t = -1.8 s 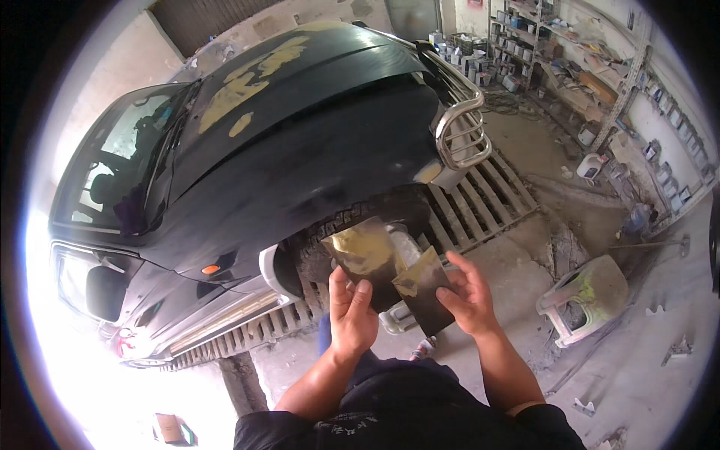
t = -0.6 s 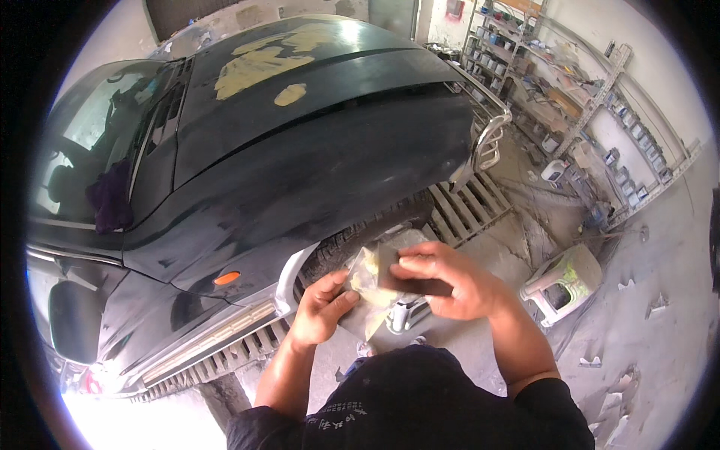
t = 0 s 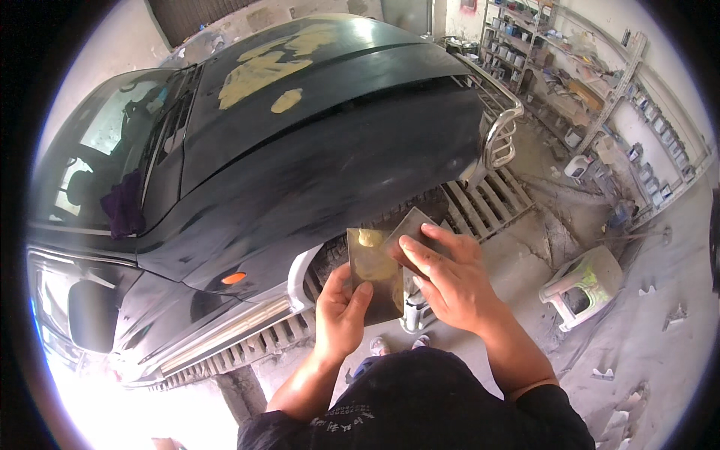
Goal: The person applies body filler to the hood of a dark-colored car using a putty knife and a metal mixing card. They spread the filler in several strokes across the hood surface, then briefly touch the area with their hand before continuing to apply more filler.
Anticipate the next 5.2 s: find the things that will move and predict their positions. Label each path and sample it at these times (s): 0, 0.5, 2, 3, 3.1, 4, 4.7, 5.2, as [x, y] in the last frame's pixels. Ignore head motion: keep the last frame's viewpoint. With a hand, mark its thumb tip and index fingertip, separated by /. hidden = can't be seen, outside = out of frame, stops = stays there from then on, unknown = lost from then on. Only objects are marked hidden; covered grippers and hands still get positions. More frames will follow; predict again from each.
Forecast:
metal mixing card with yellow filler: [375, 273] [338, 243] [353, 330] [411, 352] [413, 350] [387, 297] [274, 229] [274, 218]
flat metal putty spreader: [416, 238] [441, 244] [357, 318] [419, 331] [420, 326] [409, 255] [443, 255] [417, 213]
dusty green plastic stool: [412, 295] [412, 295] [430, 282] [520, 347] stops
left hand: [367, 286]/[362, 262] [334, 263]/[324, 242] [345, 332]/[347, 326] [399, 346]/[399, 339] [406, 346]/[407, 338] [370, 296]/[389, 287] [269, 235]/[266, 220] [267, 224]/[264, 210]
right hand: [422, 279]/[408, 245] [451, 268]/[449, 228] [453, 305]/[449, 304] [473, 374]/[470, 370] [467, 364]/[465, 360] [436, 256]/[410, 238] [448, 257]/[453, 240] [422, 227]/[425, 200]

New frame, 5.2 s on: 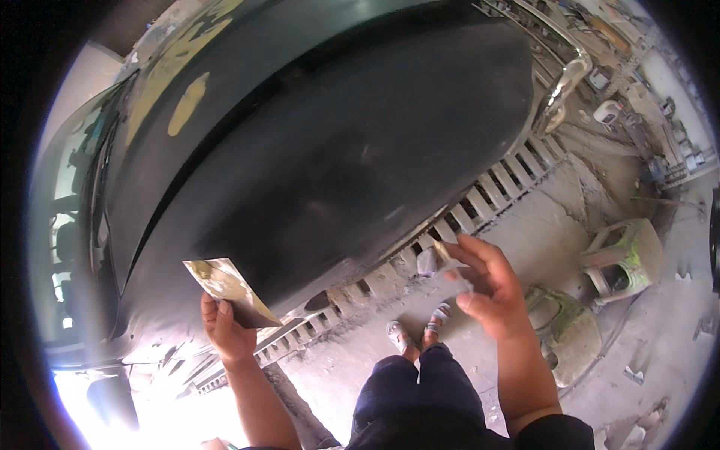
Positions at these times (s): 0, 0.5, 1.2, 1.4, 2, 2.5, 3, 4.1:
metal mixing card with yellow filler: [232, 292] [304, 328] [256, 309] [221, 284] stops
flat metal putty spreader: [452, 268] [388, 346] [409, 336] [419, 262] [400, 236] [391, 244] [394, 253] [382, 254]
left hand: [224, 305]/[215, 284] [302, 351]/[283, 313] [268, 342]/[241, 310] [221, 305]/[201, 275] [214, 308]/[194, 278] stops
right hand: [461, 297]/[464, 237] [390, 367]/[386, 324] [410, 350]/[396, 317] [426, 298]/[407, 262] [399, 273]/[372, 242] [388, 282]/[361, 248] [383, 290]/[366, 253] [374, 291]/[359, 263]

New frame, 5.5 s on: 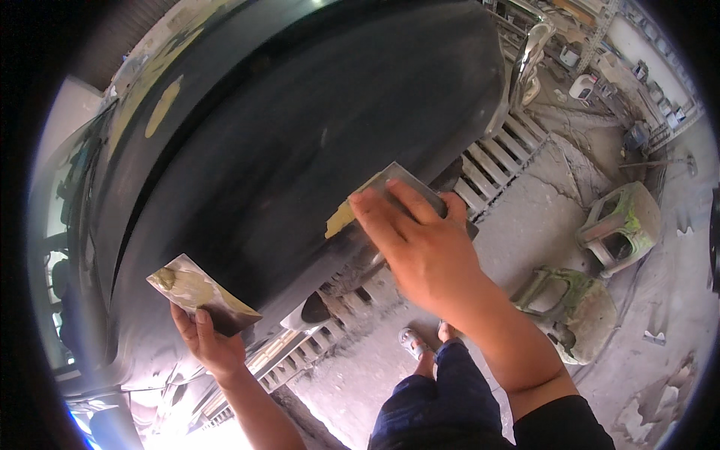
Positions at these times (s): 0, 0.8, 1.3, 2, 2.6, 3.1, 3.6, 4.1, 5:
flat metal putty spreader: [405, 197] [428, 173] [412, 191] [411, 209] [430, 177] [404, 206] [397, 214] [406, 207] [413, 207]
right hand: [388, 246]/[362, 198] [422, 223]/[398, 169] [411, 234]/[385, 195] [407, 249]/[387, 214] [426, 219]/[405, 177] [395, 244]/[378, 214] [390, 252]/[370, 223] [394, 252]/[372, 207] [389, 251]/[372, 197]

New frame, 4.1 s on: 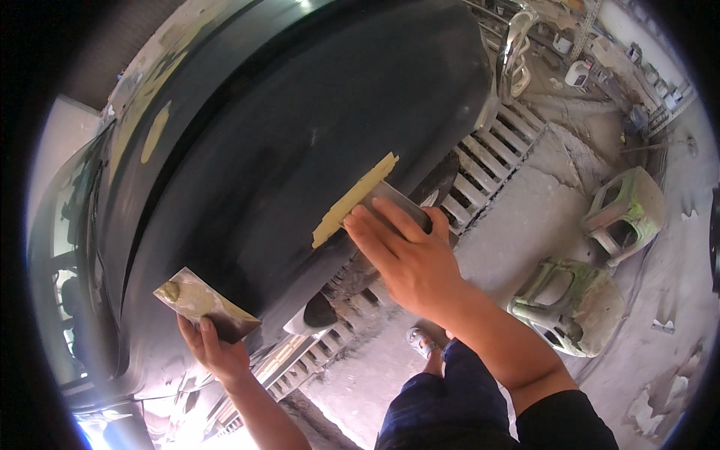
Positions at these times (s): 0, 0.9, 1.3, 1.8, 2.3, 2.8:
flat metal putty spreader: [389, 214] [393, 214] [361, 250] [388, 211] [404, 197] [414, 193]
right hand: [382, 258]/[354, 217] [374, 257]/[352, 208] [339, 290]/[319, 247] [368, 248]/[350, 199] [386, 236]/[372, 183] [399, 228]/[385, 181]

